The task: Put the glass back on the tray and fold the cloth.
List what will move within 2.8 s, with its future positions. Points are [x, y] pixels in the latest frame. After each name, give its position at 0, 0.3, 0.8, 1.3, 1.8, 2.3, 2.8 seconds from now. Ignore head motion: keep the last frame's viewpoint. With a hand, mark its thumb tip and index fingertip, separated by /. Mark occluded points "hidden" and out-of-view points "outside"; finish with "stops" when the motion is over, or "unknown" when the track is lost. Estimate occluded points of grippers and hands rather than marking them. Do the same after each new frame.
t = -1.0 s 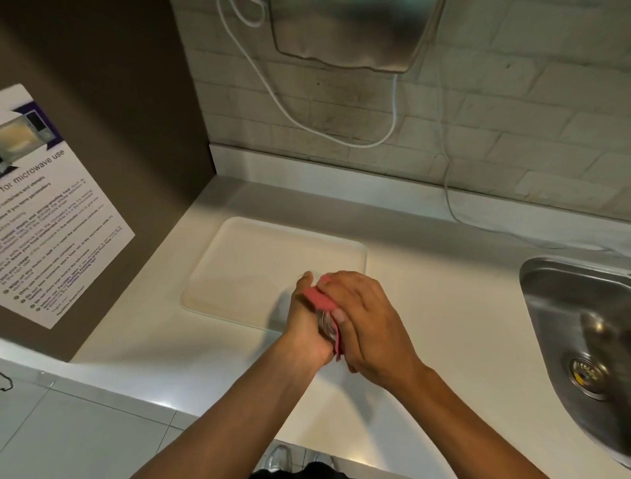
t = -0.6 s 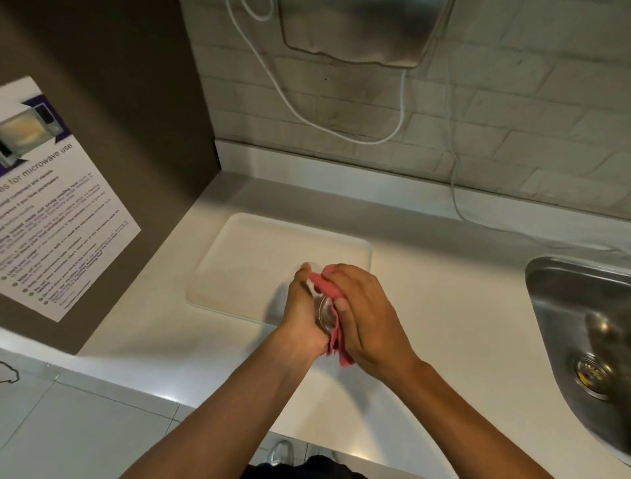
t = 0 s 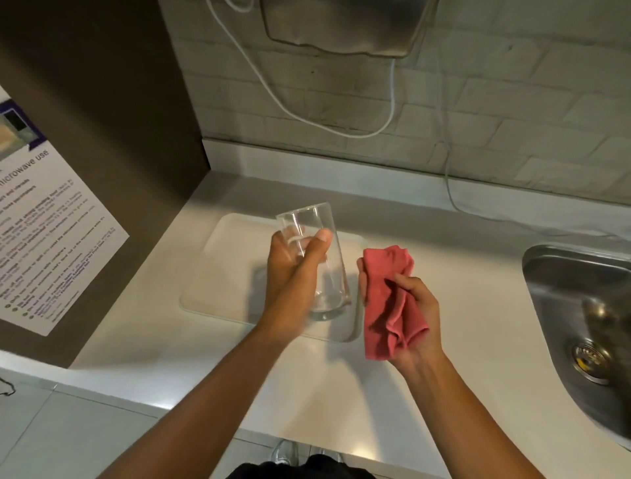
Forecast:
pinkish-red cloth: [391, 302] [404, 311] [397, 311] [381, 326] [343, 354] [355, 353] [405, 276]
left hand: [326, 233]/[312, 232] [332, 250]/[301, 226] [336, 263]/[307, 235] [328, 281]/[293, 238] [326, 341]/[331, 319] [344, 351]/[336, 345] [394, 264]/[399, 250]
right hand: [385, 277]/[364, 261] [413, 291]/[397, 280] [403, 290]/[388, 286] [395, 299]/[378, 297] [346, 341]/[349, 305] [368, 345]/[379, 349] [422, 274]/[425, 243]

